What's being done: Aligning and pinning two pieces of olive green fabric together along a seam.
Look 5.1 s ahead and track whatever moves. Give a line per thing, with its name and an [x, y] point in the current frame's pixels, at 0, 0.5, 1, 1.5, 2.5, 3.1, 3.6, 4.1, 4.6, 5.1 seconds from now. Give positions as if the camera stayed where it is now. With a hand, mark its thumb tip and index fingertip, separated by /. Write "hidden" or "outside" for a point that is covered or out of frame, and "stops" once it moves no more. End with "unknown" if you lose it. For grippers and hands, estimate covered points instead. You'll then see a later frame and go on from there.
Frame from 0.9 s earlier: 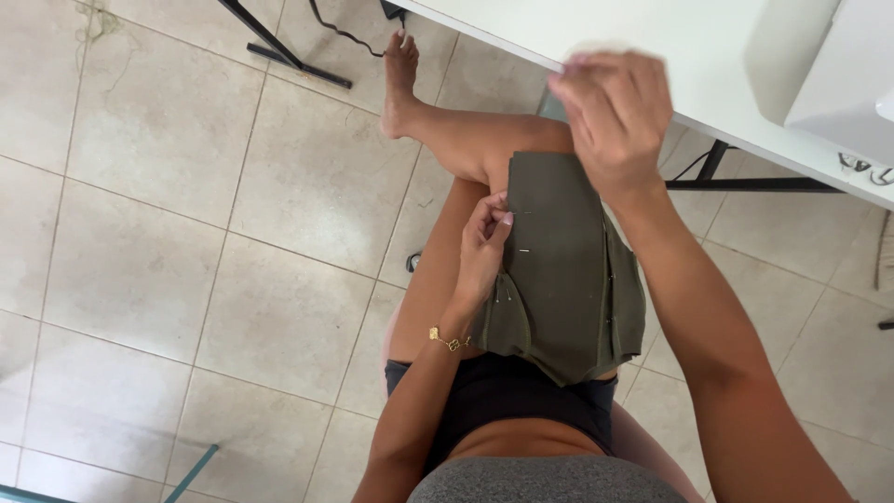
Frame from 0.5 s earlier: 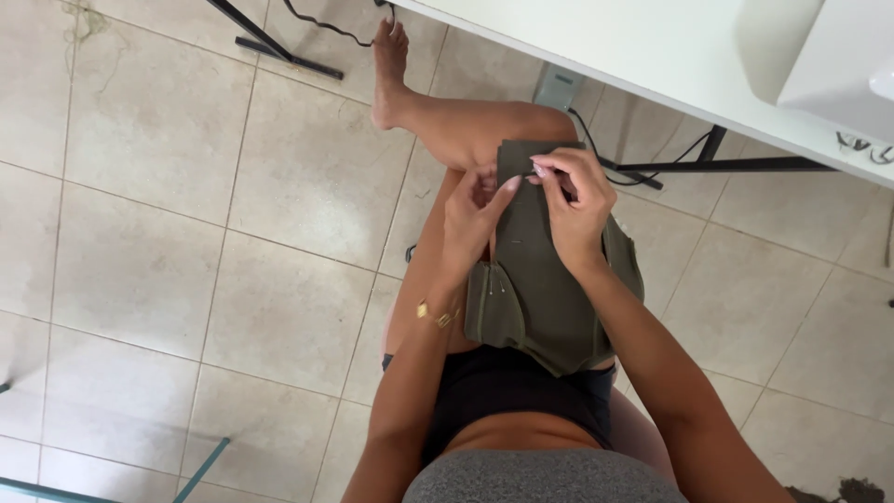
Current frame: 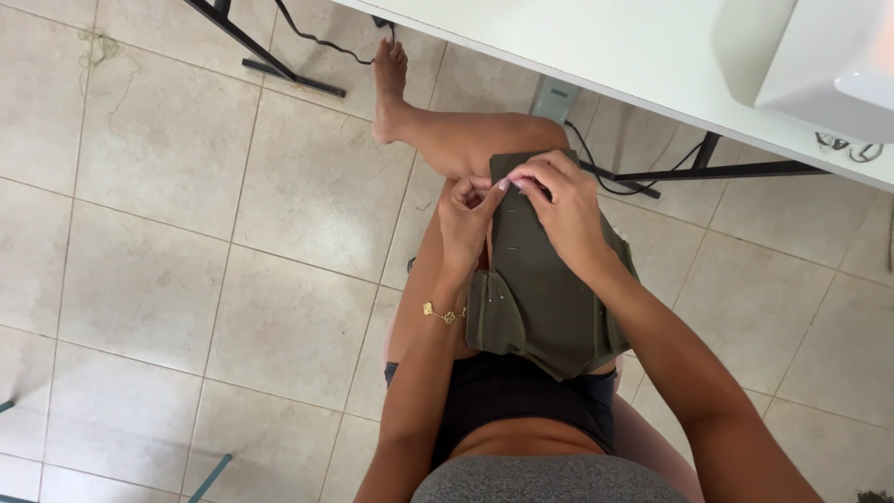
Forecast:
olive green fabric pieces: [538, 272] [538, 273] [534, 275] [538, 276] [584, 288] [613, 289] [593, 300] [596, 293] [694, 316] [670, 350]
left hand: [506, 183]/[498, 183] [498, 176]/[490, 172] [498, 174]/[491, 168] [498, 181]/[496, 168] [516, 311]/[510, 311] [507, 314]/[502, 320] [500, 339]/[500, 325] [531, 332]/[535, 311] [605, 367]/[616, 351] [542, 383]/[558, 337]
right hand: [519, 174]/[513, 173] [524, 180]/[518, 182] [518, 178]/[515, 179] [520, 183]/[516, 180] [633, 208]/[646, 200] [709, 292]/[728, 301] [632, 351]/[644, 352] [630, 347]/[641, 350] [882, 369]/[861, 349] [693, 154]/[703, 127]

